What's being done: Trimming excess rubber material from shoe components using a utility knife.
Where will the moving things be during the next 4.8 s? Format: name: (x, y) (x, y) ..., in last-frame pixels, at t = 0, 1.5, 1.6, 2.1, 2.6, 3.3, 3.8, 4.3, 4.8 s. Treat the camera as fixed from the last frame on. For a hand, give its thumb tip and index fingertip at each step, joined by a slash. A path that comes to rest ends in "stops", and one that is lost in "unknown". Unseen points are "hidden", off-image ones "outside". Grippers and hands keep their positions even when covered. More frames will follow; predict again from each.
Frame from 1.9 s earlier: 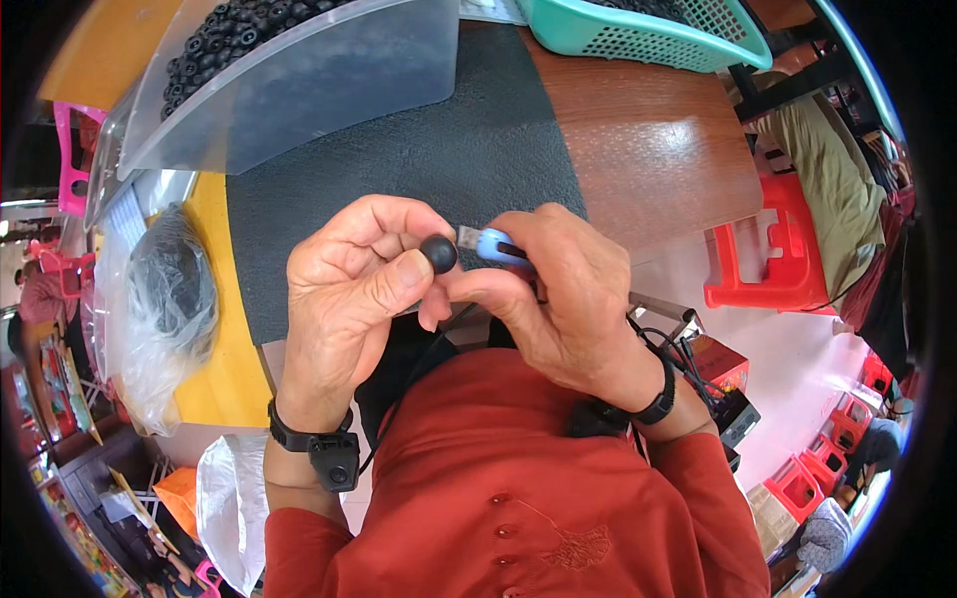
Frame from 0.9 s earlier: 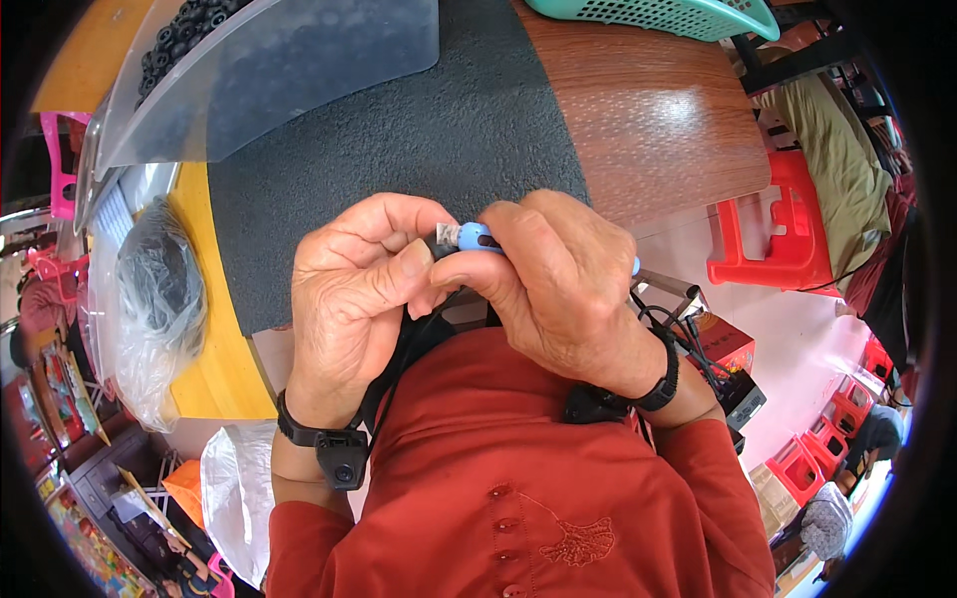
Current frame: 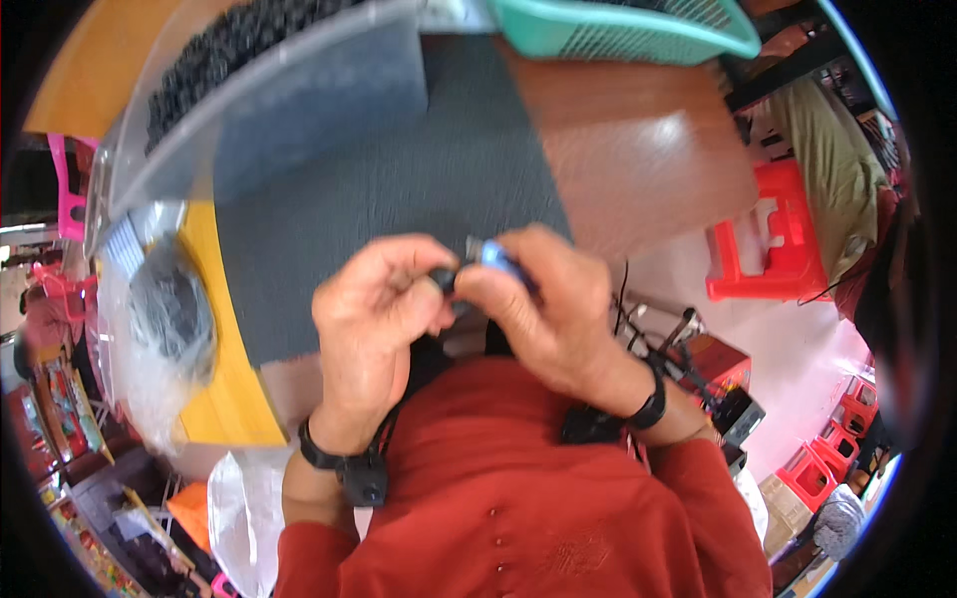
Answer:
blue utility knife: (502, 260) (509, 267) (509, 264) (509, 266) (512, 261) (484, 270) (494, 263) (482, 272) (481, 278)
black rubber bead: hidden hidden hidden (243, 42) (382, 231) (435, 272) (428, 271) (436, 279) (441, 283)
left hand: (433, 284)/(437, 253) (374, 59)/(370, 37) (367, 64)/(351, 48) (216, 25)/(248, 14) (369, 227)/(385, 185) (449, 278)/(450, 243) (411, 271)/(433, 249) (414, 273)/(439, 257) (423, 279)/(446, 262)
right hand: (461, 275)/(493, 267) (477, 276)/(504, 270) (477, 275)/(504, 267) (477, 279)/(506, 271) (477, 275)/(504, 267) (438, 294)/(466, 267) (450, 289)/(488, 258) (443, 295)/(483, 274) (448, 294)/(496, 292)

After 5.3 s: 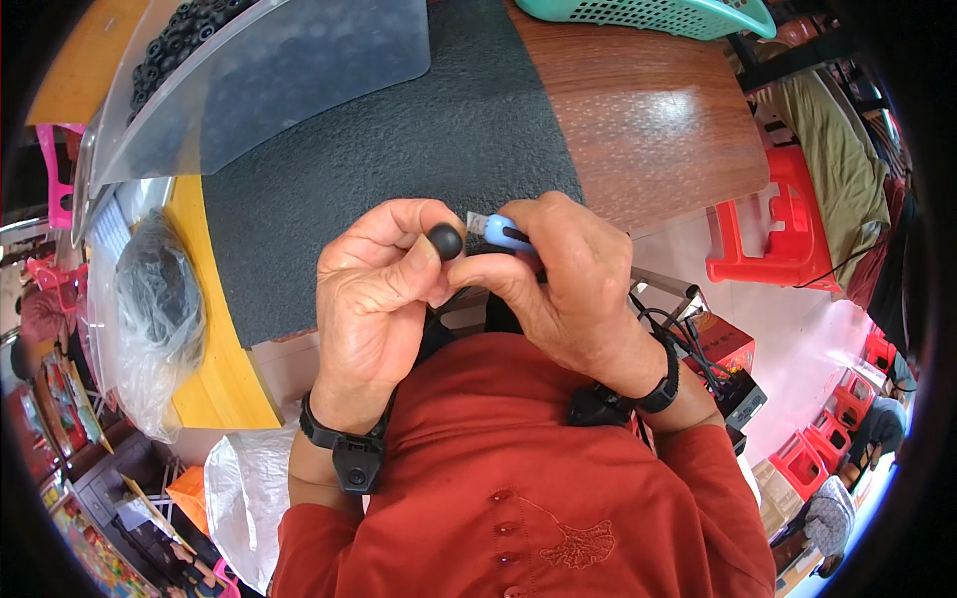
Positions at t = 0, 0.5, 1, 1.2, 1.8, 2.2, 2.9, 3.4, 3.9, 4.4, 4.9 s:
blue utility knife: (513, 235) (522, 224) (532, 225) (535, 231) (527, 237) (528, 239) (530, 220) (526, 213) (553, 205) (506, 213) (472, 212)
black rubber bead: (443, 242) (476, 176) hidden hidden hidden hidden hidden hidden hidden hidden hidden
black rubber bead: hidden hidden hidden hidden hidden hidden hidden outside (374, 186) (417, 215) (392, 225)
left hand: (429, 240)/(443, 217) (475, 178)/(471, 151) outside outside outside (327, 16)/(332, 1) (312, 27)/outside (242, 8)/outside (327, 149)/(388, 148) (403, 227)/(417, 176) (365, 234)/(409, 196)
right hand: (457, 265)/(511, 233) (490, 244)/(521, 229) (504, 241)/(529, 228) (507, 249)/(531, 232) (500, 262)/(534, 240) (500, 262)/(534, 240) (499, 233)/(536, 227) (499, 225)/(534, 226) (508, 226)/(544, 210) (450, 229)/(479, 204) (445, 232)/(470, 211)

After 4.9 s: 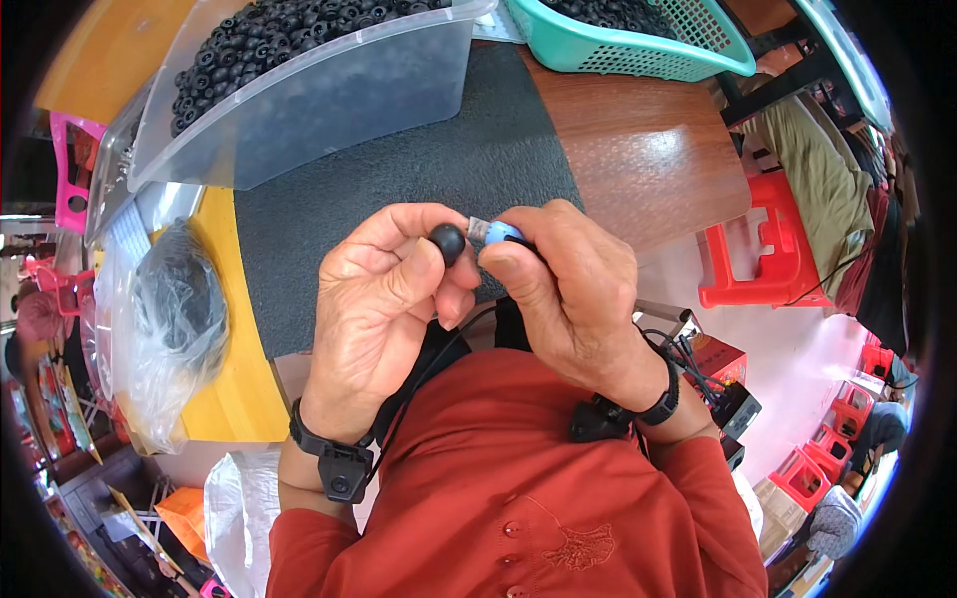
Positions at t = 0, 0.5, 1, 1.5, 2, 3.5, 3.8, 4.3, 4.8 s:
blue utility knife: (508, 236) (500, 249) (498, 257) (493, 267) (518, 257) (534, 259) (532, 259) (529, 265) (527, 252)
black rubber bead: (446, 244) (452, 255) (455, 261) (454, 260) (456, 263) hidden hidden hidden hidden
black rubber bead: hidden hidden hidden hidden hidden hidden hidden (304, 10) (409, 225)
left hand: (427, 248)/(456, 222) (441, 257)/(449, 228) (444, 265)/(455, 238) (446, 266)/(458, 240) (452, 267)/(454, 234) (358, 53)/(375, 22) (357, 55)/(363, 31) (303, 24)/outside (400, 236)/(416, 197)
right hand: (486, 252)/(507, 235) (467, 271)/(499, 248) (471, 279)/(508, 263) (463, 288)/(506, 274) (476, 278)/(515, 261) (502, 267)/(521, 262) (499, 269)/(521, 263) (498, 275)/(520, 269) (489, 267)/(516, 251)

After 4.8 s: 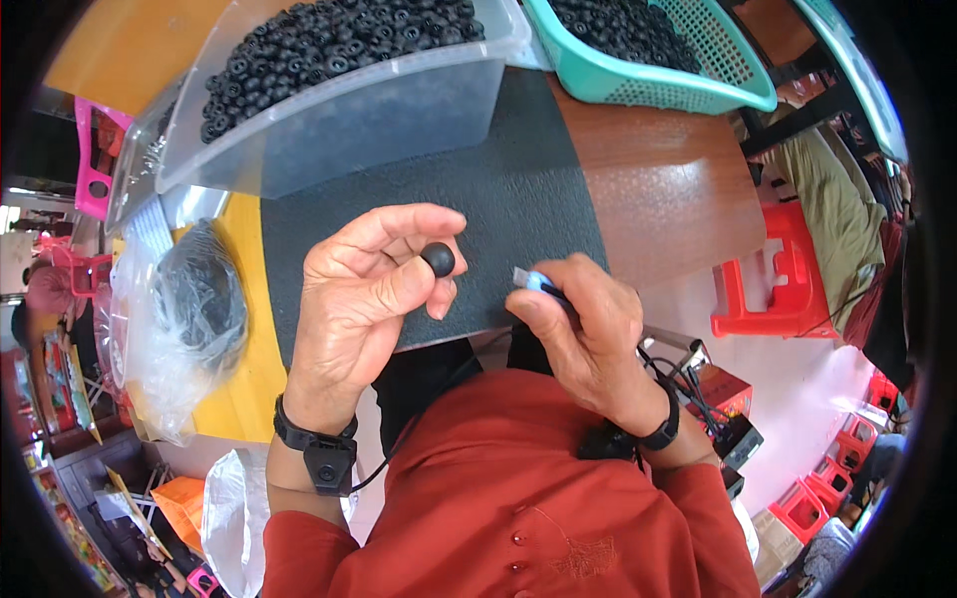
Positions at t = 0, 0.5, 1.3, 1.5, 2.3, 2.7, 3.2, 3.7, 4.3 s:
blue utility knife: (546, 287) (522, 290) (519, 289) (516, 290) (533, 286) (527, 283) (536, 288) (552, 283) (544, 281)
black rubber bead: (437, 259) (472, 290) (478, 292) (477, 293) (486, 286) (488, 280) (514, 214) hidden hidden
left hand: (428, 270)/(444, 231) (457, 293)/(474, 262) (460, 291)/(481, 270) (460, 291)/(480, 270) (476, 291)/(482, 259) (482, 290)/(479, 254) (503, 221)/(505, 192) outside (452, 77)/(457, 53)
right hand: (509, 300)/(536, 285) (477, 314)/(516, 290) (480, 311)/(523, 293) (480, 309)/(523, 295) (489, 307)/(528, 283) (493, 299)/(525, 284) (507, 300)/(538, 294) (529, 289)/(550, 285) (522, 291)/(546, 287)

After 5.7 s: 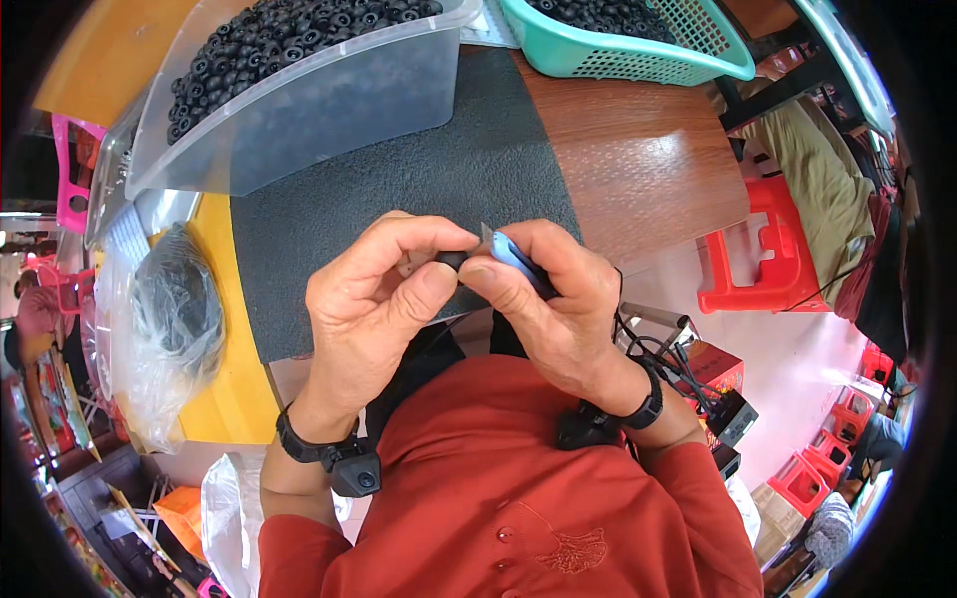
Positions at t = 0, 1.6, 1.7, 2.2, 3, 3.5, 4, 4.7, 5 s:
blue utility knife: (514, 256) (485, 268) (484, 269) (482, 280) (513, 266) (535, 256) (519, 263) stops
black rubber bead: (449, 260) (442, 271) (441, 273) (444, 272) (473, 272) outside hidden hidden hidden
left hand: (457, 272)/(458, 234) (436, 280)/(440, 246) (437, 284)/(441, 248) (439, 286)/(447, 256) (474, 287)/(471, 260) outside (372, 20)/(393, 13) (352, 35)/(354, 24) (308, 40)/(328, 40)
right hand: (464, 276)/(490, 257) (450, 291)/(488, 271) (452, 291)/(490, 275) (453, 299)/(493, 290) (484, 278)/(511, 268) (516, 266)/(525, 263) (501, 272)/(514, 269) stops

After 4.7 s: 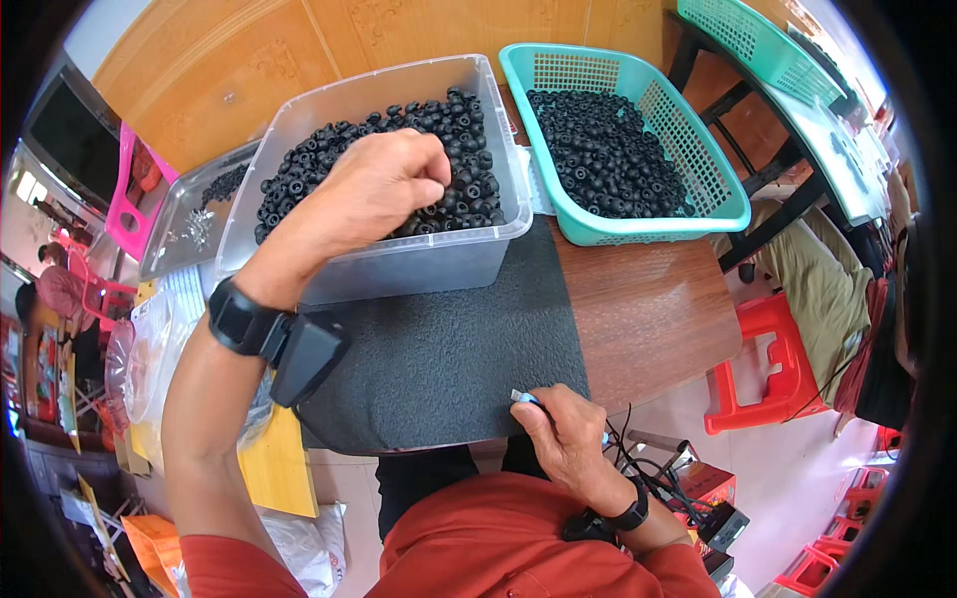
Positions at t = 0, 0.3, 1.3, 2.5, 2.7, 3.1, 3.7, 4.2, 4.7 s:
blue utility knife: (532, 401) (533, 400) (516, 404) (504, 406) (503, 410) (527, 400) (535, 390) (567, 383) (542, 396)
black rubber bead: hidden (417, 256) (470, 403) (473, 406) (474, 404) (475, 405) (493, 387) (526, 380) (509, 398)
left hand: (429, 200)/(431, 188) (421, 245)/(426, 231) (458, 408)/(471, 377) (466, 409)/(472, 386) (468, 408)/(475, 387) (471, 410)/(473, 385) (491, 392)/(490, 370) (512, 370)/(525, 359) (490, 383)/(509, 378)
right hand: (517, 407)/(529, 405) (519, 405)/(531, 403) (475, 425)/(512, 399) (476, 420)/(512, 413) (477, 422)/(512, 420) (490, 411)/(519, 403) (510, 396)/(526, 398) (528, 401)/(562, 376) (505, 412)/(542, 395)

